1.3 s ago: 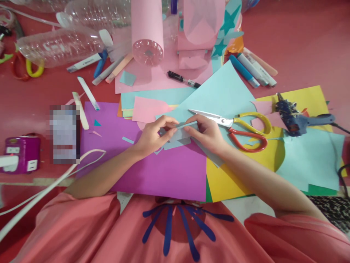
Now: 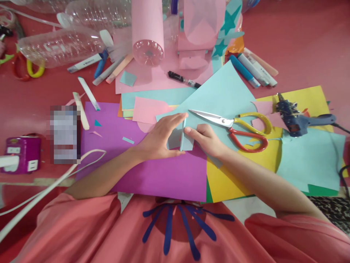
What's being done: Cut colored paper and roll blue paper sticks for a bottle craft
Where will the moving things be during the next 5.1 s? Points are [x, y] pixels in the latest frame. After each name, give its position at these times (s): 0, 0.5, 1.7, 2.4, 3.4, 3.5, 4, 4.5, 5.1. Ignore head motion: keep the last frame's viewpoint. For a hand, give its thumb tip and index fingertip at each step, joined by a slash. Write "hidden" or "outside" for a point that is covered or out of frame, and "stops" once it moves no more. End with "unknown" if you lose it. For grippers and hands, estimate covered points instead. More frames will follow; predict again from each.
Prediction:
light blue rolled paper stick: [184, 135] [184, 140] [183, 136] [182, 141] [184, 126] [184, 125] [185, 125] [188, 122] [187, 122]
left hand: [182, 150]/[187, 115] [181, 146]/[192, 120] [183, 147]/[191, 116] [179, 137]/[181, 110] [182, 135]/[179, 123] [183, 135]/[179, 123] [184, 135]/[179, 124] [182, 132]/[180, 127] [182, 129]/[174, 129]
right hand: [181, 127]/[199, 142] [178, 135]/[195, 144] [183, 129]/[196, 143] [175, 143]/[191, 147] [181, 133]/[183, 135] [179, 134]/[182, 135] [178, 133]/[184, 136] [184, 129]/[188, 133] [187, 125]/[191, 126]

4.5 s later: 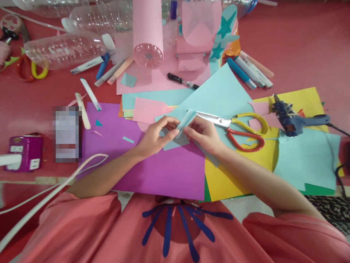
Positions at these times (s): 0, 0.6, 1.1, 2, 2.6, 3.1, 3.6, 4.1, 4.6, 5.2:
light blue rolled paper stick: [186, 121] [186, 121] [174, 124] [171, 121] [170, 121] [170, 122] [170, 123] [173, 125] [176, 128] [178, 129]
dark blue hot glue gun: [294, 121] [294, 121] [294, 121] [294, 121] [257, 149] [212, 157] [210, 157] [210, 155] [211, 146] [215, 138]
left hand: [181, 131]/[179, 127] [180, 128]/[173, 128] [182, 129]/[175, 132] [179, 124]/[171, 126] [178, 124]/[169, 126] [179, 125]/[168, 128] [180, 126]/[168, 128] [182, 129]/[171, 130] [183, 134]/[174, 133] [181, 135]/[175, 135]
right hand: [182, 128]/[186, 133] [185, 124]/[189, 126] [177, 132]/[183, 136] [298, 130]/[288, 111] [239, 155]/[239, 148] [209, 161]/[209, 160] [207, 160]/[208, 161] [209, 158]/[210, 160] [208, 151]/[215, 154] [209, 144]/[220, 146]

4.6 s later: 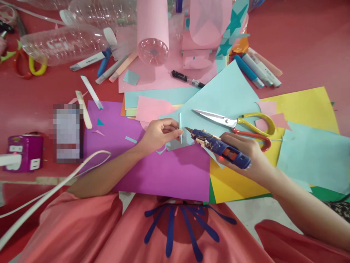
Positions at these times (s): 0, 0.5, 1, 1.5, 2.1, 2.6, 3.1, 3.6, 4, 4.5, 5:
light blue rolled paper stick: [181, 128] [183, 129] [183, 129] [182, 127] [179, 123] [178, 123] [179, 123] [178, 122] [175, 119] [175, 121] [180, 125]
dark blue hot glue gun: [220, 148] [225, 139] [226, 136] [218, 144] [215, 154] [232, 154] [323, 126] [314, 129] stops
left hand: [189, 134]/[178, 133] [187, 135]/[180, 135] [187, 135]/[179, 136] [189, 133]/[179, 133] [188, 128]/[178, 129] [188, 128]/[177, 128] [189, 127]/[177, 129] [188, 126]/[176, 128] [182, 123]/[173, 124] [185, 124]/[177, 124] [187, 130]/[180, 128]
right hand: [215, 152]/[222, 155] [216, 145]/[228, 147] [217, 142]/[226, 145] [214, 148]/[225, 153] [212, 158]/[221, 161] [224, 159]/[227, 160] [286, 135]/[323, 133] [264, 129]/[258, 125] [177, 136]/[183, 128] [186, 129]/[187, 129] [190, 127]/[191, 127]

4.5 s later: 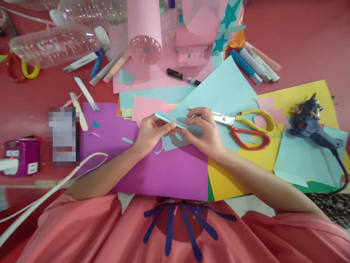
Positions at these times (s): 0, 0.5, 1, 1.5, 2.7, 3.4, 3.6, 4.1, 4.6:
light blue rolled paper stick: [171, 121] [176, 125] [177, 127] [179, 127] [180, 125] [181, 125] [181, 125] [180, 121] [180, 119]
left hand: [180, 124]/[173, 124] [183, 129]/[176, 127] [184, 131]/[178, 129] [183, 130]/[177, 128] [181, 128]/[173, 126] [179, 126]/[173, 125] [179, 126]/[172, 125] [175, 123]/[167, 122] [173, 121]/[164, 120]
right hand: [182, 129]/[183, 129] [187, 126]/[188, 126] [184, 129]/[184, 128] [185, 127]/[185, 128] [187, 126]/[185, 129] [186, 126]/[184, 128] [185, 127]/[185, 128] [188, 123]/[190, 122] [188, 121]/[191, 121]

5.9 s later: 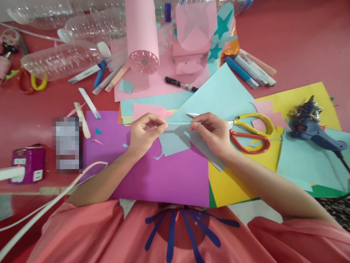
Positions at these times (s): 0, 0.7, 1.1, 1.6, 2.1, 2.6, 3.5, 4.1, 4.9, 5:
light blue rolled paper stick: [178, 123] [177, 127] [176, 127] [178, 122] [151, 101] [155, 103] stops
small light blue paper square: [175, 136] [175, 136] [175, 136] [175, 136] [173, 135] [175, 138] [180, 135] [178, 146] [179, 143] [179, 143]
left hand: [168, 125]/[162, 125] [175, 130]/[172, 127] [175, 129]/[167, 129] [166, 119]/[157, 120] [140, 103]/[141, 103] [142, 107]/[146, 107] [170, 124]/[165, 117] [178, 132]/[181, 129] [180, 138]/[179, 126] [180, 135]/[179, 126]
right hand: [191, 125]/[192, 126] [187, 129]/[184, 128] [188, 127]/[190, 127] [192, 122]/[195, 124] [180, 136]/[175, 128] [181, 140]/[172, 128] [190, 129]/[184, 128] [185, 131]/[179, 131] [182, 131]/[175, 129] [182, 132]/[176, 129]

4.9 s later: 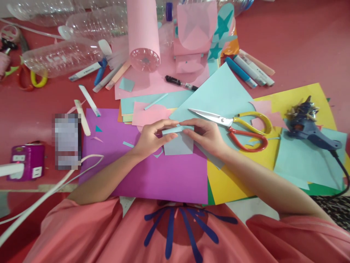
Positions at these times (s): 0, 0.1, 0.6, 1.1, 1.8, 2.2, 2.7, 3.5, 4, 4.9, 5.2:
left hand: [180, 136]/[179, 124] [179, 133]/[178, 124] [179, 133]/[178, 129] [179, 132]/[179, 130] [178, 131]/[179, 130] [176, 129]/[180, 128] [174, 127]/[176, 131] [179, 132]/[180, 129] stops
right hand: [182, 129]/[175, 127] [181, 130]/[175, 127] [180, 132]/[178, 131] [181, 131]/[178, 130] [182, 130]/[179, 132] [182, 128]/[181, 129] [184, 128]/[182, 128] [181, 132]/[181, 133] stops

